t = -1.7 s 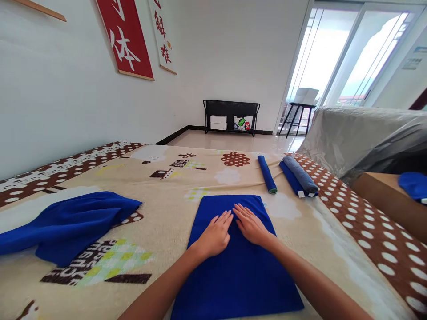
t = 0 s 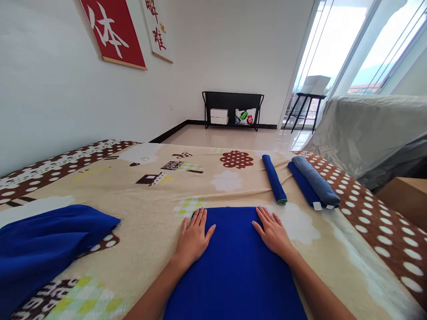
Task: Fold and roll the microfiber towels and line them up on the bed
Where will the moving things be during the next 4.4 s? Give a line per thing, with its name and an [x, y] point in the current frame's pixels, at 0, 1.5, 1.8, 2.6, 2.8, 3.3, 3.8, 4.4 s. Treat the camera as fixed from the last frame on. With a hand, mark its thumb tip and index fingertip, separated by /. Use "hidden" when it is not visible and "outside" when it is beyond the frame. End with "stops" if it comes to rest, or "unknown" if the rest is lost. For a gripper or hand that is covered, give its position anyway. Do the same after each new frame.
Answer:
folded blue microfiber towel: [234, 262] [234, 262] [234, 262] [237, 270] stops
left hand: [214, 226]/[208, 210] outside outside outside outside outside outside outside
right hand: [254, 223]/[256, 209] outside outside outside outside outside outside outside

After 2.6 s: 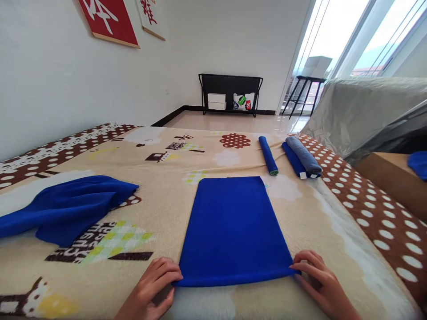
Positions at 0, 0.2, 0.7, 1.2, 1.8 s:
left hand: [173, 284]/[183, 282] [171, 287]/[179, 286] [174, 280]/[177, 278] [176, 277]/[182, 276] [188, 274]/[184, 277]
right hand: [297, 275]/[291, 270] [300, 277]/[294, 275] [296, 271]/[298, 275] [296, 271]/[296, 268] [287, 296]/[282, 295]

